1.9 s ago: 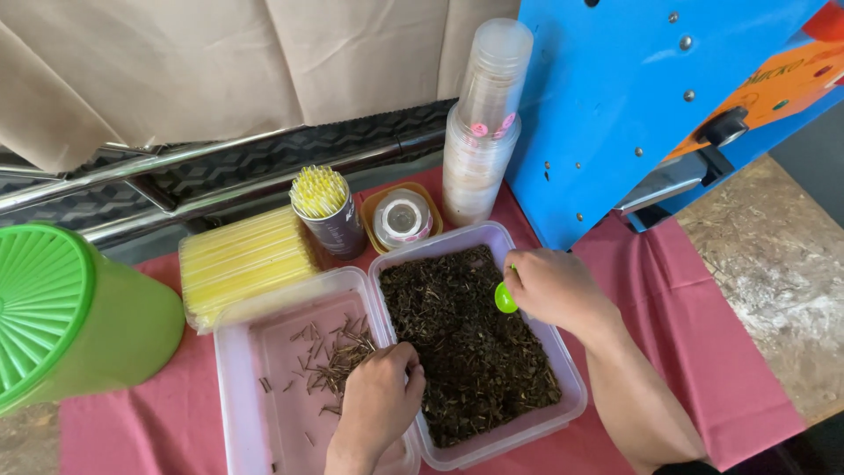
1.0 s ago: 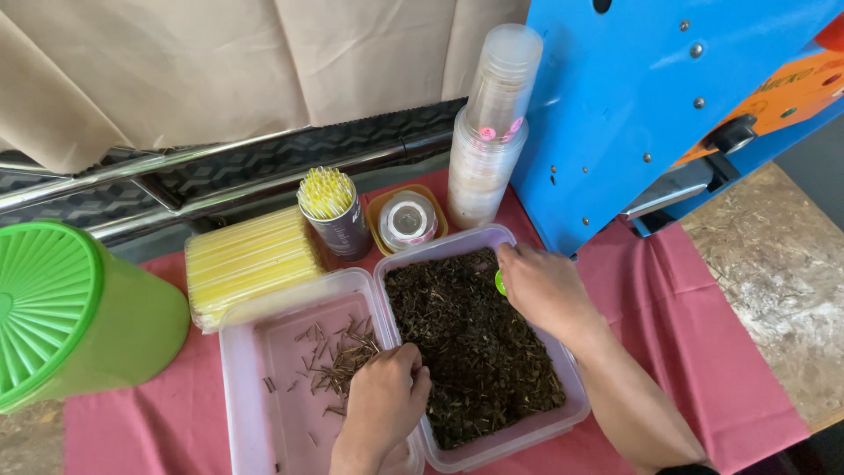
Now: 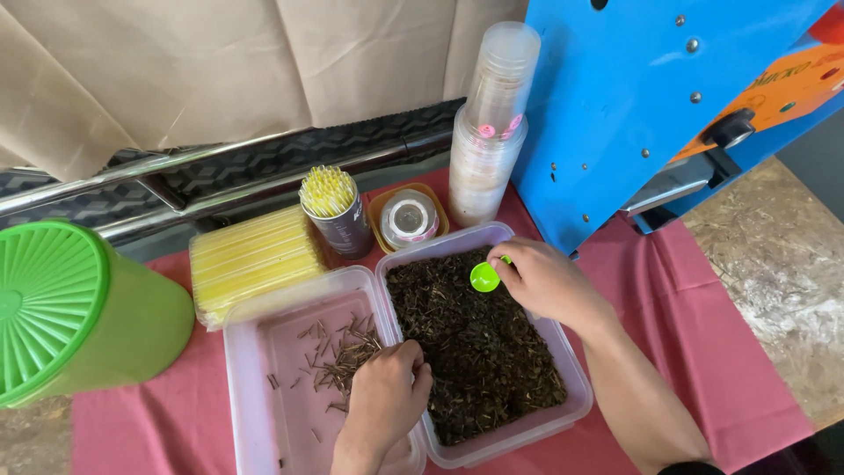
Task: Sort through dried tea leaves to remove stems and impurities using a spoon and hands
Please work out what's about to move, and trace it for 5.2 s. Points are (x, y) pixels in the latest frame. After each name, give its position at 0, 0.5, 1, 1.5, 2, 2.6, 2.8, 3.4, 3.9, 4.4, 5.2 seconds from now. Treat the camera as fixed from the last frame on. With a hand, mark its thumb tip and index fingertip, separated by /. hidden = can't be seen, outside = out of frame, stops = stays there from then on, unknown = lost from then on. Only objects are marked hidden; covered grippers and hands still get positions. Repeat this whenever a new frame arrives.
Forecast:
small green plastic spoon: (488, 274) (486, 281) (483, 290) (458, 321) (458, 327) (458, 324) (454, 332) (478, 296) (488, 320) (479, 316) (458, 330)
left hand: (421, 368)/(413, 375) (421, 368)/(414, 375) (425, 368)/(415, 372) (434, 347)/(425, 355) (430, 348)/(428, 353) (433, 350)/(426, 355) (435, 351)/(425, 359) (408, 357)/(406, 363) (390, 361)/(381, 375) (426, 372)/(415, 379) (430, 356)/(424, 355)
right hand: (496, 263)/(490, 263) (490, 262)/(484, 263) (494, 265)/(487, 274) (467, 302)/(459, 305) (465, 308)/(458, 311) (469, 306)/(461, 307) (463, 314)/(456, 316) (489, 289)/(480, 285) (495, 295)/(493, 311) (482, 291)/(479, 304) (464, 306)/(461, 317)

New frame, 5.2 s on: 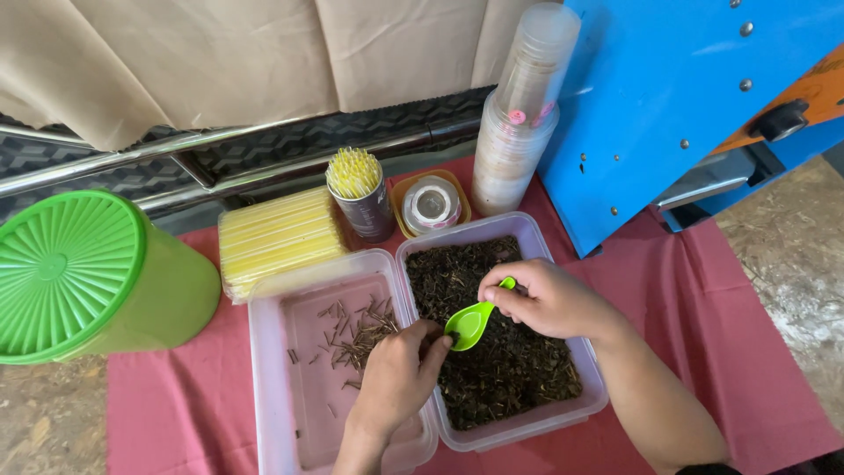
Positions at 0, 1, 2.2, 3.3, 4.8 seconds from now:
small green plastic spoon: (476, 317) (504, 266) (468, 258) (468, 263) (488, 267)
right hand: (484, 293)/(480, 304) (519, 267)/(506, 259) (483, 266)/(466, 254) (488, 265)/(472, 256) (510, 247)/(496, 257)

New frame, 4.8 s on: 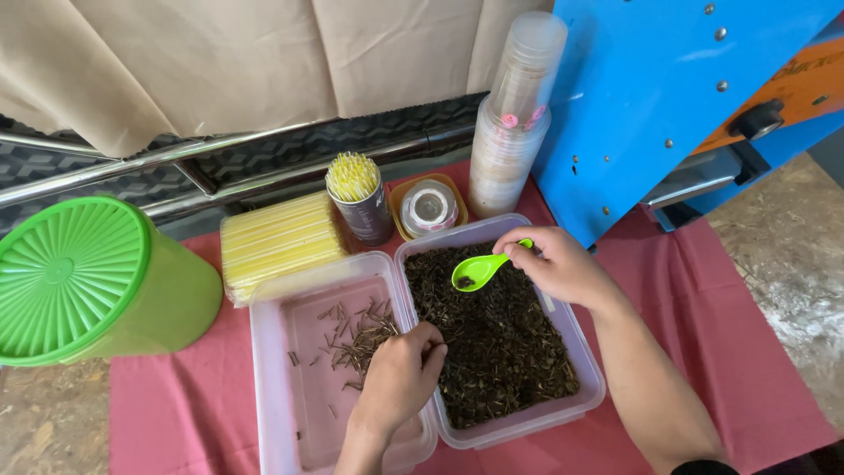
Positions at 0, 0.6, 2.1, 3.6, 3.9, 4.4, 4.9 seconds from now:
small green plastic spoon: (485, 267) (485, 278) (468, 307) (478, 279) (489, 261) (461, 279) (478, 273)
left hand: (440, 348)/(440, 350) (390, 332)/(382, 354) (436, 328)/(430, 344) (429, 328)/(426, 332) (436, 333)/(436, 330) (437, 337)/(440, 338) (434, 361)/(423, 356)
right hand: (507, 247)/(494, 257) (507, 257)/(492, 265) (485, 291)/(472, 295) (495, 280)/(483, 274) (503, 267)/(492, 257) (480, 286)/(466, 278) (493, 277)/(484, 271)

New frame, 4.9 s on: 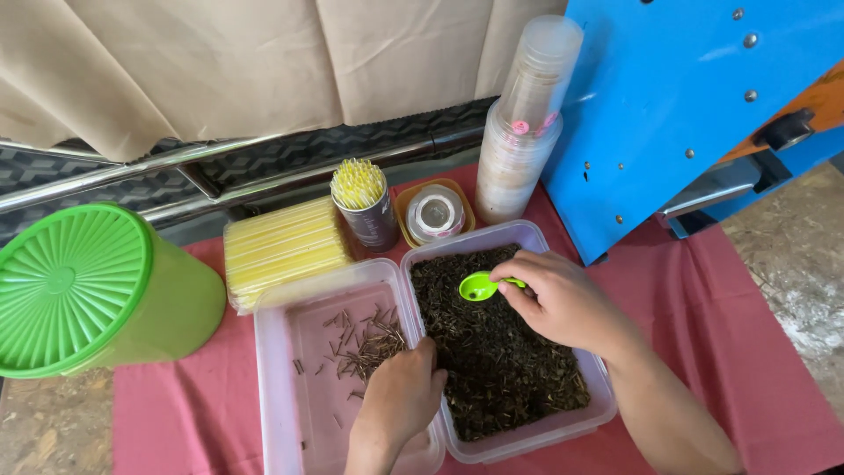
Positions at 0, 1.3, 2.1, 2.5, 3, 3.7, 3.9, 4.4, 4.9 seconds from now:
small green plastic spoon: (485, 284) (486, 317) (486, 322) (485, 319) (480, 310) (474, 327) (480, 321) (495, 279) (494, 285)
left hand: (439, 372)/(428, 366) (450, 368)/(452, 349) (456, 375)/(468, 344) (456, 372)/(469, 335) (447, 335)/(445, 334) (445, 340)/(442, 341) (444, 337)/(445, 337) (441, 337)/(445, 333) (414, 346)/(418, 339)
right hand: (500, 287)/(491, 281) (492, 306)/(492, 313) (488, 302)/(489, 311) (492, 293)/(485, 297) (498, 286)/(487, 289) (486, 306)/(480, 311) (493, 301)/(485, 303) (514, 289)/(498, 281) (515, 282)/(503, 275)

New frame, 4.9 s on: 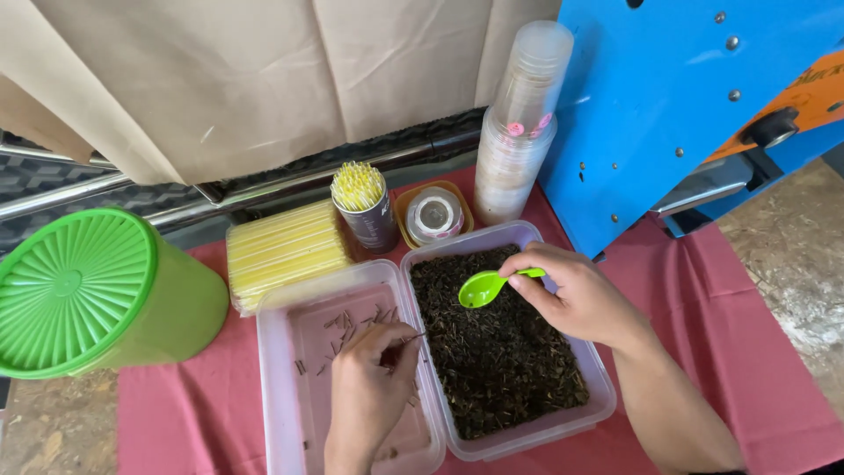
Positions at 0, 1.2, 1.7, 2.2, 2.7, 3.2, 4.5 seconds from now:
small green plastic spoon: (492, 284) (457, 274) (442, 308) (455, 320) (458, 316) (464, 308) (475, 300)
left hand: (413, 345)/(417, 337) (450, 374)/(429, 385) (451, 374)/(429, 383) (449, 376)/(431, 382) (441, 373)/(440, 343) (433, 354)/(433, 324) (427, 338)/(433, 336)
right hand: (512, 280)/(500, 274) (479, 290)/(457, 273) (472, 324)/(446, 310) (475, 321)/(457, 311) (475, 305)/(459, 304) (482, 287)/(469, 294) (496, 287)/(480, 284)

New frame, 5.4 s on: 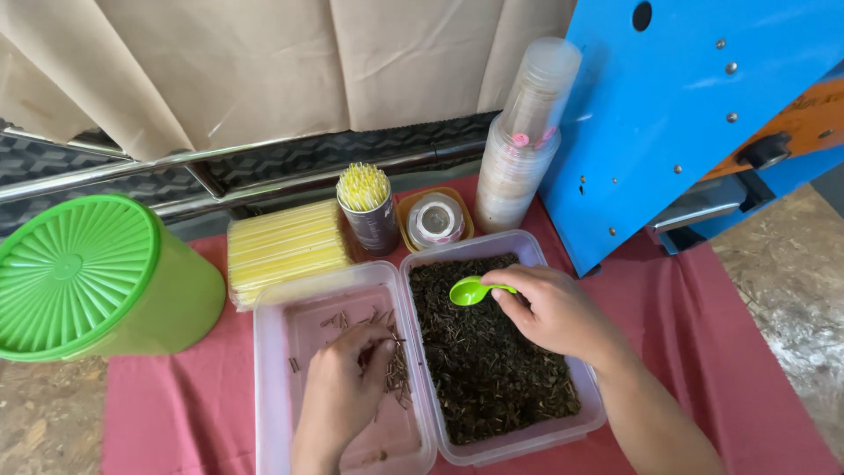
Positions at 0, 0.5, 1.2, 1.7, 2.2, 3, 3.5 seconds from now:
small green plastic spoon: (476, 290) (471, 283) (471, 288) (481, 277) (493, 269) (485, 275) (460, 290)
left hand: (388, 345)/(393, 342) (355, 344)/(368, 339) (389, 370)/(380, 337) (424, 359)/(416, 356) (420, 364)/(404, 309) stops
right hand: (497, 296)/(482, 280) (492, 296)/(474, 277) (488, 295)/(473, 278) (491, 284)/(480, 267) (502, 278)/(493, 261) (493, 282)/(485, 267) (474, 300)/(459, 283)

